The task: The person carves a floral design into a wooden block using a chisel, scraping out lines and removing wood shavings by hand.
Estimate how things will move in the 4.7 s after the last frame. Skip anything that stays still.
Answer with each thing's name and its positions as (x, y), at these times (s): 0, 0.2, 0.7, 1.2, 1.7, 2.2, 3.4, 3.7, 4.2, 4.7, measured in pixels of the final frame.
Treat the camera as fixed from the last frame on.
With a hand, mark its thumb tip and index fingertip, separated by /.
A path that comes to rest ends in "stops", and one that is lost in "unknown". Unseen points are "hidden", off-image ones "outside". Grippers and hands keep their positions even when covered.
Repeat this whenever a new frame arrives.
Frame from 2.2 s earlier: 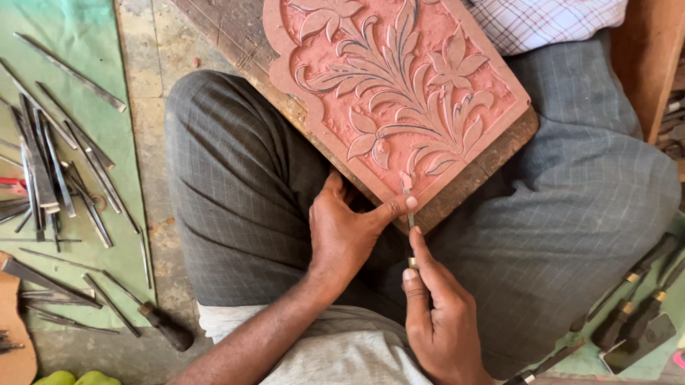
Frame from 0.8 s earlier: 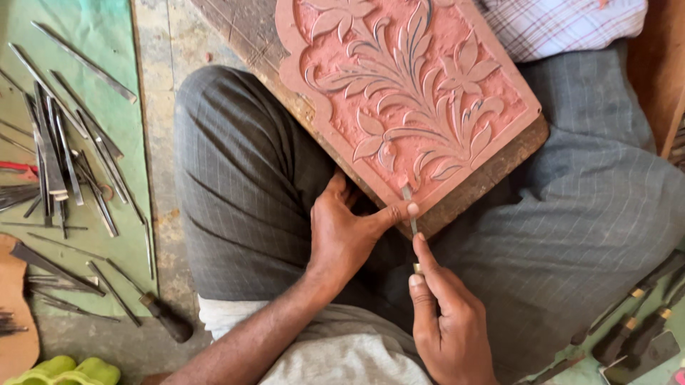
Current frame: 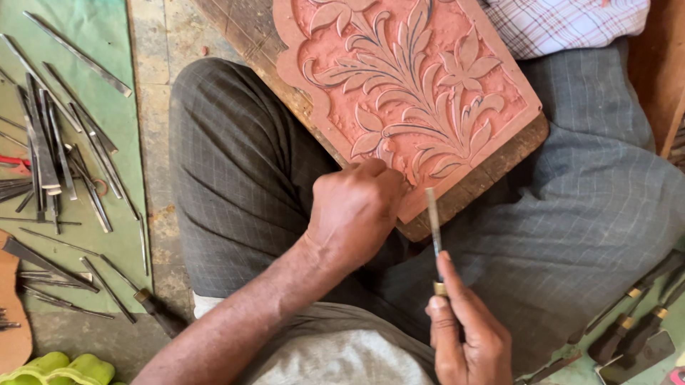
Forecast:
flat chisel with brass ferrule and dark handle: (439, 276) (430, 280) (418, 275) (414, 273) (407, 257) (412, 270) (410, 270) (410, 265) (453, 268) (426, 285)
left hand: (395, 192)/(388, 196) (394, 175)/(384, 178) (410, 219)/(366, 177) (406, 216)/(371, 178) (401, 196)/(375, 184) (406, 212)/(370, 181) (406, 211)/(371, 183) (406, 203)/(375, 187) (385, 218)/(362, 203) (342, 137)/(338, 138)
right hand: (438, 301)/(443, 259) (428, 302)/(434, 261) (418, 291)/(420, 253) (413, 289)/(416, 250) (403, 270)/(410, 230) (410, 286)/(417, 246) (408, 285)/(415, 245) (407, 277)/(415, 238) (443, 296)/(458, 250) (422, 309)/(431, 267)

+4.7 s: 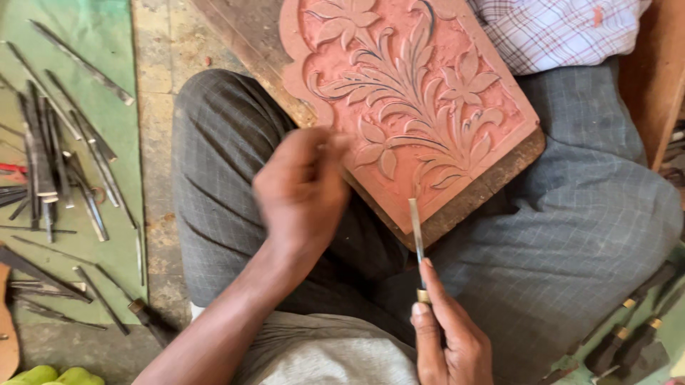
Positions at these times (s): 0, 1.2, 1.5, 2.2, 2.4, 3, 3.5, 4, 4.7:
flat chisel with brass ferrule and dark handle: (423, 284) (410, 255) (408, 249) (434, 272) (424, 273) (420, 271) (419, 264) (417, 260) (454, 248)
left hand: (341, 137)/(337, 138) (406, 199)/(390, 194) (405, 193)/(387, 194) (409, 191)/(391, 185) (367, 139)/(358, 144) (414, 212)/(382, 181) (409, 206)/(382, 187) (406, 199)/(383, 186) (387, 186)/(376, 178)
right hand: (419, 308)/(427, 267) (406, 266)/(414, 228) (403, 258)/(412, 219) (428, 298)/(436, 257) (422, 295)/(428, 256) (419, 288)/(423, 247) (420, 278)/(422, 239) (415, 272)/(420, 233) (449, 257)/(463, 214)

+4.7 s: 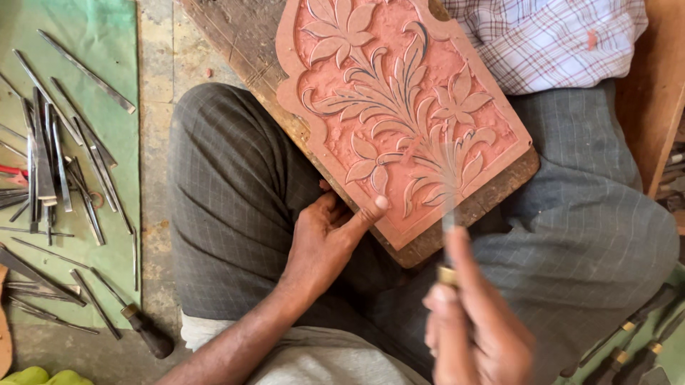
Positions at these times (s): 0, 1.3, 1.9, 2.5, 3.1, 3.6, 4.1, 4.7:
flat chisel with brass ferrule and dark handle: (447, 265) (408, 265) (425, 278) (412, 284) (411, 273) (412, 276) (411, 257) (417, 289)
left hand: (382, 201)/(373, 192) (408, 209)/(384, 191) (396, 226)/(371, 181) (403, 220)/(374, 190) (403, 212)/(378, 191) (404, 214)/(375, 191) (403, 199)/(381, 185) (406, 229)/(369, 187)
right hand: (442, 274)/(457, 231) (403, 276)/(412, 238) (423, 297)/(432, 253) (410, 298)/(416, 257) (410, 288)/(416, 248) (411, 290)/(415, 250) (407, 268)/(413, 228) (415, 301)/(419, 261)

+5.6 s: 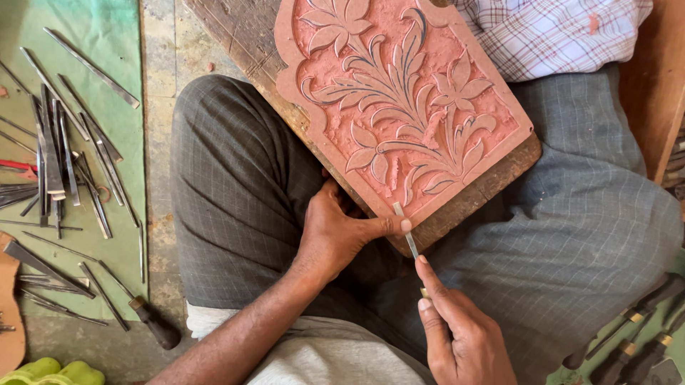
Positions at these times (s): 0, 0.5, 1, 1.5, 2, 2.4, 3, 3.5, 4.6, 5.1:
flat chisel with brass ferrule and dark handle: (423, 287) (419, 278) (417, 278) (410, 268) (405, 266) (403, 270) (423, 261) (408, 285) (409, 275) (413, 278)
left hand: (405, 225)/(368, 181) (401, 214)/(374, 186) (399, 213)/(376, 184) (397, 208)/(375, 180) (396, 206)/(375, 181) (395, 208)/(374, 180) (396, 201)/(365, 178) (386, 207)/(355, 186) (400, 217)/(363, 188) (400, 214)/(368, 188)
right hand: (423, 303)/(421, 255) (417, 291)/(418, 248) (416, 292)/(416, 247) (408, 278)/(411, 239) (402, 276)/(407, 236) (401, 284)/(406, 240) (413, 284)/(433, 238) (403, 302)/(416, 263) (405, 291)/(411, 250) (411, 294)/(414, 250)

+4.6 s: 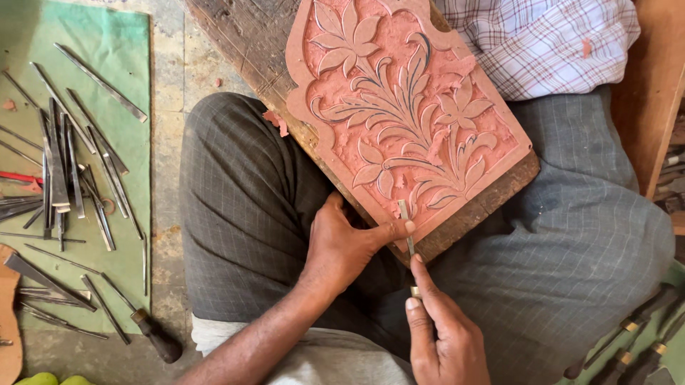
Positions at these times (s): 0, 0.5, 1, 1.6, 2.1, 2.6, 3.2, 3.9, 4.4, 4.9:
flat chisel with brass ferrule and dark handle: (415, 284) (420, 287) (413, 275) (420, 285) (417, 282) (408, 277) (400, 271) (403, 256) (447, 274) (413, 269)
left hand: (407, 228)/(369, 199) (407, 225)/(375, 199) (403, 215)/(379, 201) (404, 224)/(369, 200) (402, 223)/(374, 199) (397, 217)/(375, 202) (395, 213)/(366, 207) (391, 202)/(363, 209) (399, 186)/(385, 190) (391, 220)/(376, 210)
right hand: (412, 299)/(417, 260) (418, 303)/(420, 260) (410, 284)/(414, 247) (417, 300)/(420, 257) (416, 297)/(417, 253) (406, 289)/(410, 250) (397, 282)/(405, 244) (400, 265)/(405, 225) (438, 296)/(450, 247) (409, 283)/(416, 245)

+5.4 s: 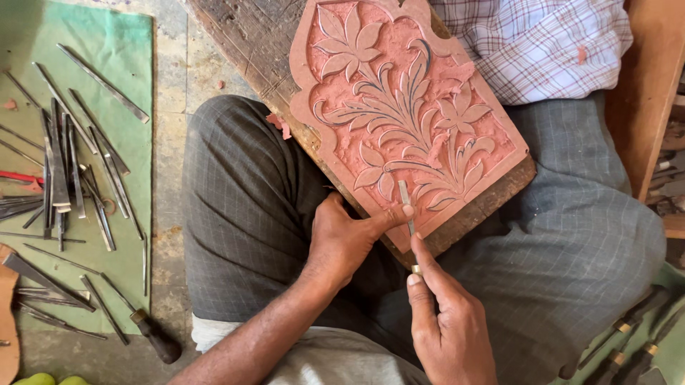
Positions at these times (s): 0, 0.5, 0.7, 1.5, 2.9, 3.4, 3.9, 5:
flat chisel with brass ferrule and dark handle: (415, 264) (415, 265) (412, 261) (431, 256) (425, 260) (422, 252) (430, 248) (436, 268)
left hand: (406, 212)/(376, 202) (404, 213)/(371, 200) (402, 212)/(374, 203) (416, 207)/(397, 199) (408, 204)/(387, 200) (409, 201)/(381, 201) (383, 187)/(379, 194) (401, 217)/(388, 195)
right hand: (413, 274)/(418, 236) (412, 277)/(417, 238) (409, 272)/(414, 231) (428, 266)/(433, 223) (422, 273)/(428, 230) (420, 263)/(422, 223) (431, 264)/(428, 215) (433, 283)/(428, 255)

